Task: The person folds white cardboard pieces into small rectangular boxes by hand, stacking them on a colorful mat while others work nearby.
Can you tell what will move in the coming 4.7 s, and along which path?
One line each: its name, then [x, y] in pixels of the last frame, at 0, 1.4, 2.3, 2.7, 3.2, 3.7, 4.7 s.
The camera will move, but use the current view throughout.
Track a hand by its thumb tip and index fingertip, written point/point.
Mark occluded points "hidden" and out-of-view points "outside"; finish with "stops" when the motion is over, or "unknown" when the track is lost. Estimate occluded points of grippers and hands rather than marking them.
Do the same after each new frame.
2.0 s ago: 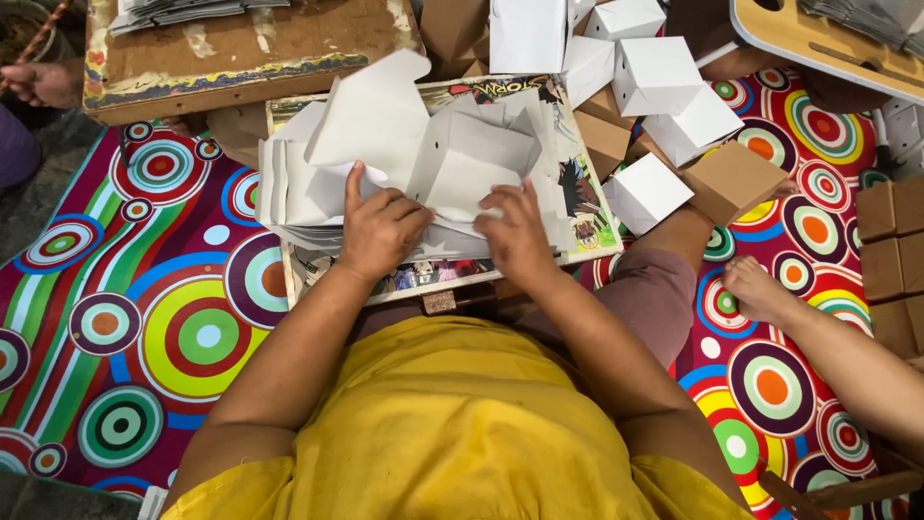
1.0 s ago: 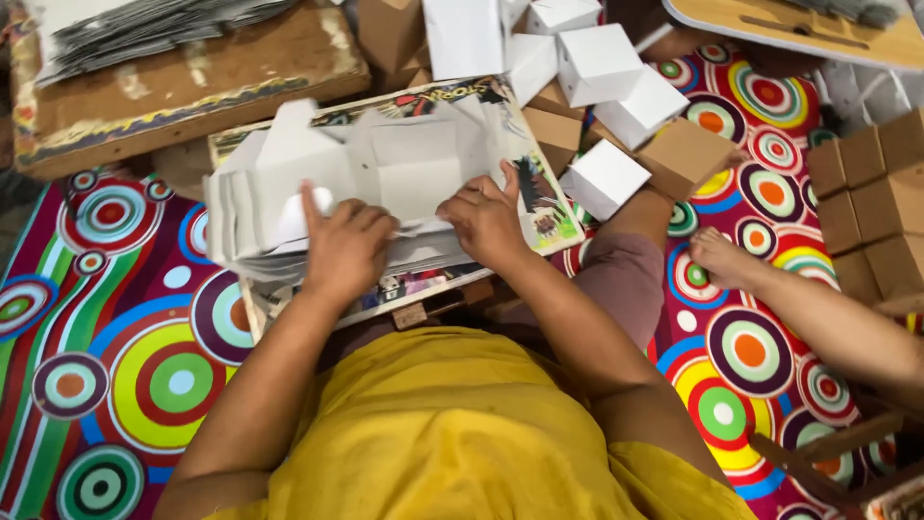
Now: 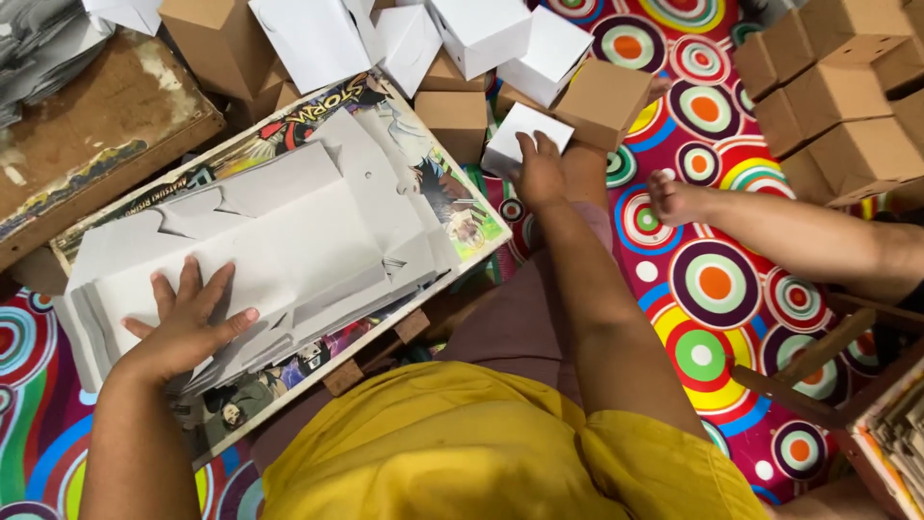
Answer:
white cardboard box: [260, 253] [22, 384] stops
white cardboard box: [525, 142] [318, 391] [233, 344] [245, 328] [204, 318] [202, 288] [157, 311]
left hand: [254, 314]/[232, 267] [194, 394]/[297, 285] [295, 386]/[203, 311] [304, 373]/[217, 320] [181, 326]/[154, 291] [111, 331]/[184, 297] [137, 368]/[74, 335]
right hand: [511, 173]/[519, 133] [423, 328]/[347, 277] [338, 331]/[294, 328] [352, 290]/[335, 287] [293, 346]/[301, 332] [319, 289]/[318, 259] [297, 312]/[317, 311]

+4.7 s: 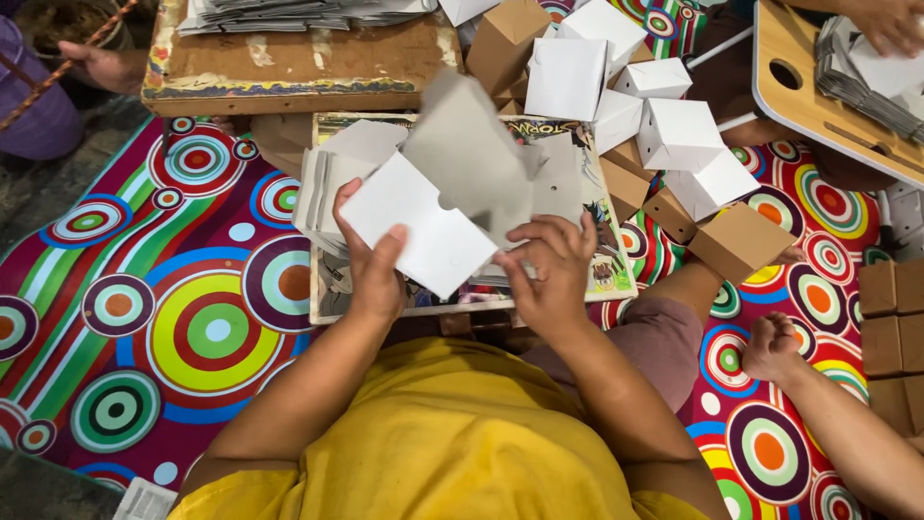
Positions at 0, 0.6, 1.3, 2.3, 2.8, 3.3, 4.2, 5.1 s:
white cardboard box: [448, 195] [490, 164] [445, 190] [470, 206] [455, 211] [464, 219] [433, 126] [433, 126]
white cardboard box: [566, 78] [566, 78] [566, 78] [566, 78] [566, 78] [581, 75] [491, 125] [533, 156]
left hand: [406, 224]/[357, 182] [491, 308]/[482, 267] [448, 233]/[448, 241] [327, 177]/[334, 209] [393, 272]/[383, 205] [354, 206]/[323, 169] [449, 178]/[475, 141] [448, 180]/[465, 194]
right hand: [493, 256]/[507, 264] [473, 213]/[465, 211] [502, 235]/[505, 235] [536, 266]/[532, 271] [520, 258]/[522, 222] [588, 94]/[609, 104] [520, 201]/[546, 161] [573, 185]/[575, 190]

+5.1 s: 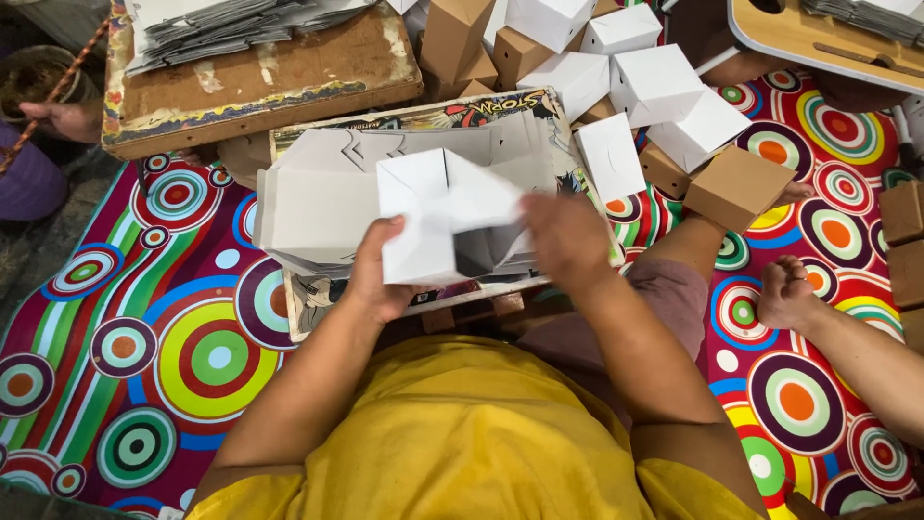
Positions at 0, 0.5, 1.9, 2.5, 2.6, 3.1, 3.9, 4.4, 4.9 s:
white cardboard box: [448, 217] [422, 208] [382, 202] [409, 168] [386, 169] [388, 172] [398, 172] [402, 195] [412, 195]
left hand: [399, 220]/[429, 222] [366, 202]/[424, 220] [363, 251]/[388, 208] [436, 239]/[430, 200] [415, 238]/[420, 211] [401, 226]/[408, 234] [404, 235]/[411, 242] [366, 236]/[367, 210] [362, 257]/[339, 206]
right hand: [532, 207]/[536, 212] [499, 230]/[502, 240] [487, 230]/[495, 200] [451, 220]/[456, 229] [465, 220]/[464, 226] [494, 198]/[491, 200] [486, 222]/[485, 223] [513, 249]/[514, 240] [508, 223]/[510, 192]

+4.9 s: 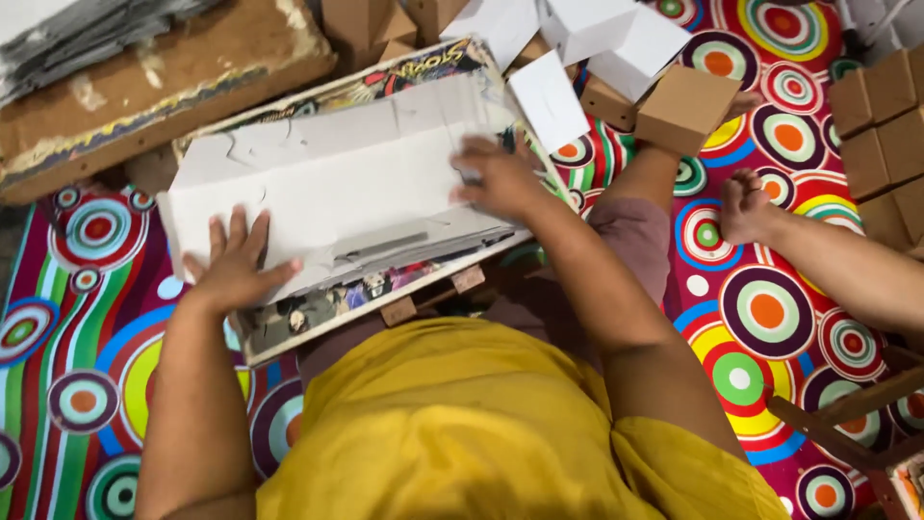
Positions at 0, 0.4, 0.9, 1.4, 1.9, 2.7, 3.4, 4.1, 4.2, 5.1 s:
white cardboard box: [339, 188] [291, 193] [291, 193] [291, 193] [291, 193] [291, 193] [291, 193] [291, 193] [291, 193] hidden
white cardboard box: [549, 101] [575, 74] [399, 282] [324, 273] [329, 243] [291, 199] [187, 192] [316, 168] [301, 170] [320, 186]
left hand: [299, 265]/[264, 214] [265, 235]/[255, 176] [286, 252]/[389, 189] [363, 286]/[311, 183] [382, 301]/[299, 215] [242, 231]/[289, 202] [331, 262]/[178, 250] [357, 242]/[364, 227] [353, 233]/[362, 227] [312, 248]/[313, 246]
right hand: [452, 198]/[450, 163] [566, 97]/[629, 68] [504, 235]/[444, 192] [402, 264]/[378, 191] [451, 203]/[448, 216] [392, 254]/[391, 217] [422, 209]/[410, 194] [402, 228]/[402, 233] [403, 229]/[402, 232] [452, 203]/[448, 203]

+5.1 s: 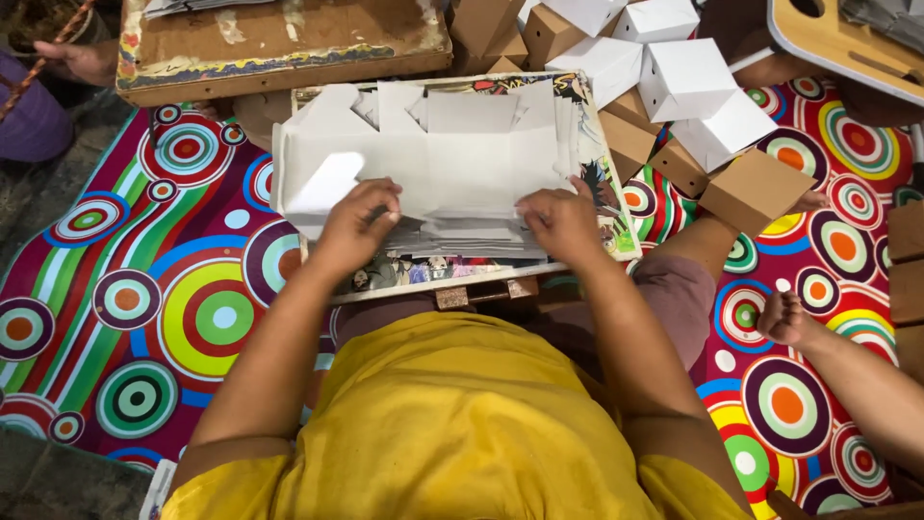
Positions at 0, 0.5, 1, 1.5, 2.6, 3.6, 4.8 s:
white cardboard box: [426, 162] [358, 162] stops
white cardboard box with holes: hidden [331, 55] [331, 55] [342, 69] [534, 224] [468, 192] [461, 184]
left hand: [391, 216]/[395, 214] [490, 239]/[530, 260] [492, 257]/[532, 288] [327, 40]/[286, 47] [443, 256]/[458, 187] [400, 191]/[451, 197] [391, 192]/[471, 189]
right hand: [524, 212]/[521, 211] [509, 269]/[449, 346] [479, 281]/[479, 349] [578, 252]/[592, 231] [542, 273]/[534, 236] [530, 226]/[527, 222] [509, 191]/[495, 172]

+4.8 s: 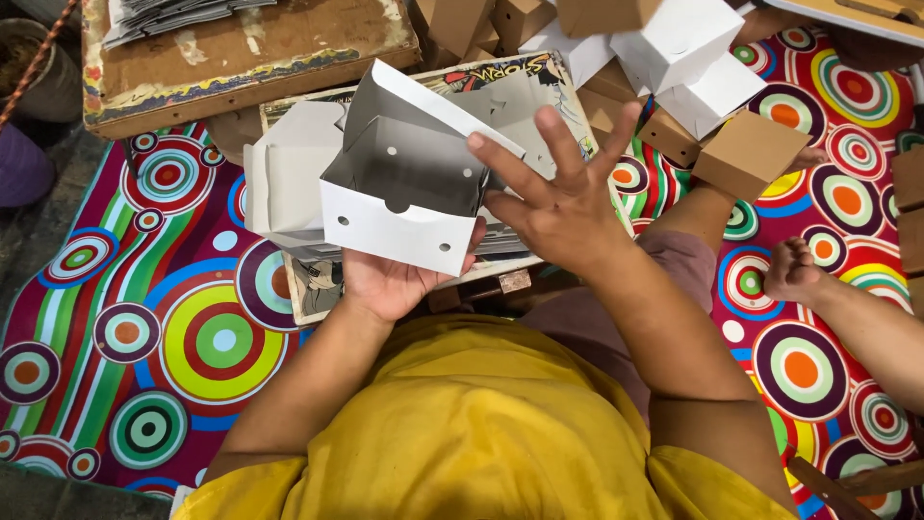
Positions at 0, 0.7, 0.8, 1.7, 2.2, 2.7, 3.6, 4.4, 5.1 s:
white cardboard box with holes: [411, 181] [433, 156] [435, 158] [395, 126] [410, 121] [424, 131] [411, 152] [405, 175] [353, 170]
white cardboard box: [679, 38] [679, 38] [679, 38] [679, 38] [679, 38] [679, 38] [679, 38] [638, 90] [462, 179]
left hand: [364, 193]/[446, 181] [381, 213]/[469, 213] [380, 209]/[463, 207] [399, 195]/[388, 159] [432, 198]/[442, 189] [426, 193]/[429, 197] [376, 221]/[368, 215] [397, 241]/[388, 189] [485, 263]/[401, 151]
right hand: [482, 179]/[466, 161] [538, 150]/[550, 174] [568, 134]/[567, 152] [434, 201]/[432, 164] [479, 195]/[473, 197] [484, 187]/[495, 190] [521, 220]/[519, 198] [649, 93]/[695, 94] [533, 238]/[521, 200]

